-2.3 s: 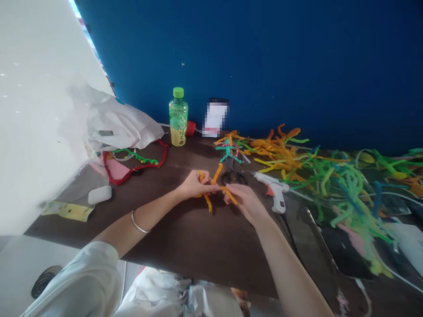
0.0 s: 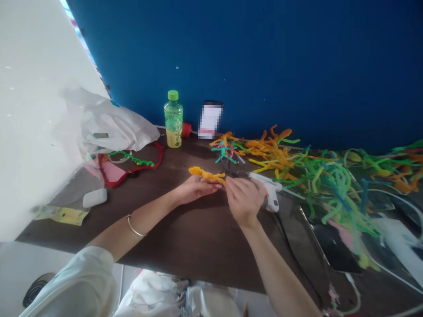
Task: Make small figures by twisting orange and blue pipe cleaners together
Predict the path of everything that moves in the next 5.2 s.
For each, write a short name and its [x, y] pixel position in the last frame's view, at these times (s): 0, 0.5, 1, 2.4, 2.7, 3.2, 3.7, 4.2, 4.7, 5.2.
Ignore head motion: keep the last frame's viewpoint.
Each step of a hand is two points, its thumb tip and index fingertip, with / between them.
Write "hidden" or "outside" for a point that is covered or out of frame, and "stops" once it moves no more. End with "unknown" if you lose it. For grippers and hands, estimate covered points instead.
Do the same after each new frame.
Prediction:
orange pipe cleaner figure: [208, 176] [200, 181] [198, 179] [196, 181] [196, 183] [192, 176] stops
left hand: [211, 186]/[216, 179] [214, 184]/[213, 183] [213, 183]/[212, 181] [213, 185]/[213, 182] [214, 188]/[214, 185] [209, 178]/[206, 176] [211, 181]/[208, 178] [212, 185]/[209, 182] [211, 182]/[208, 179] [211, 184]/[209, 183]
right hand: [228, 186]/[223, 180] [224, 189]/[217, 186] [219, 184]/[217, 184] [222, 185]/[218, 190] [218, 183]/[216, 191] [216, 189]/[214, 187] [222, 184]/[220, 184] [221, 186]/[221, 188] [218, 188]/[218, 182] [218, 190]/[216, 186]

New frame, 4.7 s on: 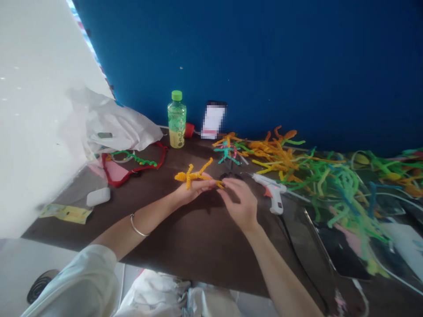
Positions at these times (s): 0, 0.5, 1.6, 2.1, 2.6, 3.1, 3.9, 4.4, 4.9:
orange pipe cleaner figure: [194, 176] [196, 177] [195, 175] [195, 179] [194, 178] [194, 176] [199, 172] [223, 172] [237, 172]
left hand: [214, 182]/[211, 180] [214, 185]/[212, 184] [212, 181]/[211, 181] [214, 186]/[213, 184] [215, 184]/[214, 182] [213, 183]/[212, 181] [213, 189]/[215, 188] [217, 188]/[224, 188] [220, 189]/[221, 183]
right hand: [221, 189]/[221, 183] [221, 191]/[219, 187] [218, 192]/[219, 184] [224, 183]/[221, 192] [224, 182]/[223, 188] [224, 186]/[221, 188] [219, 189]/[218, 192] [230, 180]/[227, 180] [232, 180]/[233, 179]

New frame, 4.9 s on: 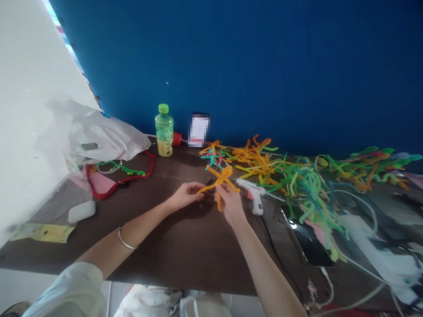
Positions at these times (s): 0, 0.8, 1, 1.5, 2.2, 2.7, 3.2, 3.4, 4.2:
orange pipe cleaner figure: [221, 179] [223, 179] [224, 179] [213, 168] [204, 167] [203, 169] [208, 165] [206, 163] [248, 157]
left hand: [206, 196]/[207, 190] [200, 194]/[206, 193] [204, 192]/[204, 180] [195, 180]/[195, 176] [196, 179]/[197, 179] [195, 178]/[195, 177] [194, 176]/[194, 178] [194, 176]/[195, 178] [196, 177]/[197, 182]
right hand: [217, 186]/[218, 186] [219, 184]/[218, 186] [221, 182]/[221, 185] [215, 187]/[214, 182] [216, 186]/[217, 188] [217, 188]/[215, 189] [217, 189]/[215, 190] [219, 186]/[217, 188] [257, 162]/[253, 167]

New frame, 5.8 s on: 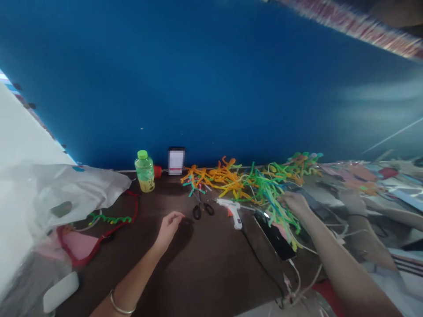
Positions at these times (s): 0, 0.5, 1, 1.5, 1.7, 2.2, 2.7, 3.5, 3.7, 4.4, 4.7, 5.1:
bunch of green pipe cleaners: [272, 194] [265, 187] [276, 184] [298, 164] [306, 154] [225, 177] [179, 225] [130, 223] [108, 226] [103, 233] [100, 232] [100, 228]
blue pipe cleaner: hidden hidden [255, 170] [276, 134] [274, 124] [212, 134] [193, 204] [178, 219] [151, 223] [164, 201] [180, 189] [186, 184]
blue pipe cleaner: hidden hidden hidden [342, 148] [367, 132] [304, 180] [254, 219] [254, 219] [254, 219] [254, 219] [254, 219] hidden
dark green kinked pipe cleaner: hidden hidden hidden hidden [244, 240] [261, 252] stops
left hand: [182, 217]/[183, 219] [182, 217]/[184, 219] [182, 217]/[185, 220] [183, 217]/[185, 220] [183, 216]/[183, 219] [178, 218]/[184, 204] [182, 225]/[182, 215] [136, 229]/[134, 223] [111, 235]/[109, 218] [156, 238]/[156, 221] [126, 246]/[139, 226] [119, 242]/[126, 237]
right hand: [283, 194]/[285, 197] [272, 197]/[278, 201] [294, 186]/[297, 185] [321, 170]/[323, 170] [330, 158]/[338, 159] [254, 184]/[253, 189] [190, 220]/[188, 226] [189, 236]/[187, 236] [184, 234]/[185, 222] [165, 203]/[166, 205] [191, 185]/[192, 187] [208, 181]/[208, 183]

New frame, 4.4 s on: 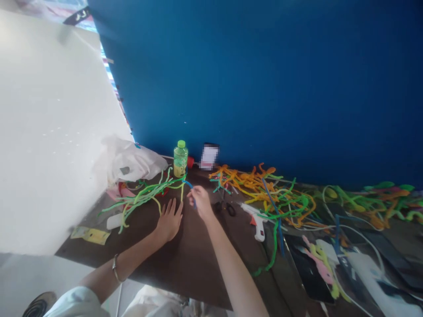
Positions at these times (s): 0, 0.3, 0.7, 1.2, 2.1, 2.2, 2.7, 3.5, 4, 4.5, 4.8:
blue pipe cleaner: [191, 187] [206, 180] [213, 176] [217, 184] [213, 188] [211, 187] [212, 194] [144, 238] [147, 260] [168, 252] [184, 243]
blue pipe cleaner: [280, 233] [280, 233] hidden hidden hidden hidden hidden [280, 235] [286, 209] [339, 185] [261, 202]
left hand: [178, 214]/[180, 202] [156, 211]/[167, 201] [153, 205]/[158, 204] [184, 178]/[187, 179] [184, 165]/[193, 167] [180, 163]/[190, 164] [179, 161]/[186, 166] [176, 190]/[178, 190] [181, 212]/[185, 214] [187, 201]/[191, 203] [197, 187]/[204, 190]
right hand: [192, 188]/[192, 191] [218, 179]/[218, 182] [235, 179]/[234, 182] [245, 189]/[244, 190] [240, 200]/[236, 201] [240, 206]/[236, 208] [252, 220]/[237, 213] [284, 224]/[283, 227] [305, 213]/[310, 220] [350, 193]/[341, 203] [267, 204]/[260, 212]

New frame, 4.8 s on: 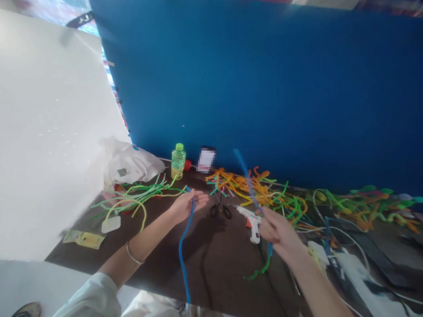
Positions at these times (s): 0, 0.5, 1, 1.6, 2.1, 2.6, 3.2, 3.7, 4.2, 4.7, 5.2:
blue pipe cleaner: [181, 247] [187, 236] [179, 235] [168, 237] [171, 222] [198, 207] [213, 205] [205, 206] [199, 209] [194, 233] [189, 236]
blue pipe cleaner: [256, 204] [206, 221] [190, 241] [170, 235] [173, 220] [200, 205] [215, 204] [206, 207] [200, 211] [196, 235] [191, 238]
left hand: [194, 190]/[202, 192] [194, 188]/[200, 188] [206, 197]/[209, 207] [208, 219]/[215, 233] [207, 211]/[208, 219] [193, 206]/[187, 215] [185, 207]/[182, 217] [169, 201]/[160, 207] [173, 190]/[176, 188] [196, 206]/[203, 201] [203, 211]/[206, 205]
right hand: [262, 207]/[256, 214] [213, 226]/[211, 238] [219, 212]/[216, 207] [211, 210]/[209, 202] [216, 208]/[216, 210] [235, 199]/[235, 204] [243, 198]/[244, 202] [238, 206]/[239, 212] [230, 211]/[232, 217] [217, 203]/[218, 206] [210, 203]/[208, 194]

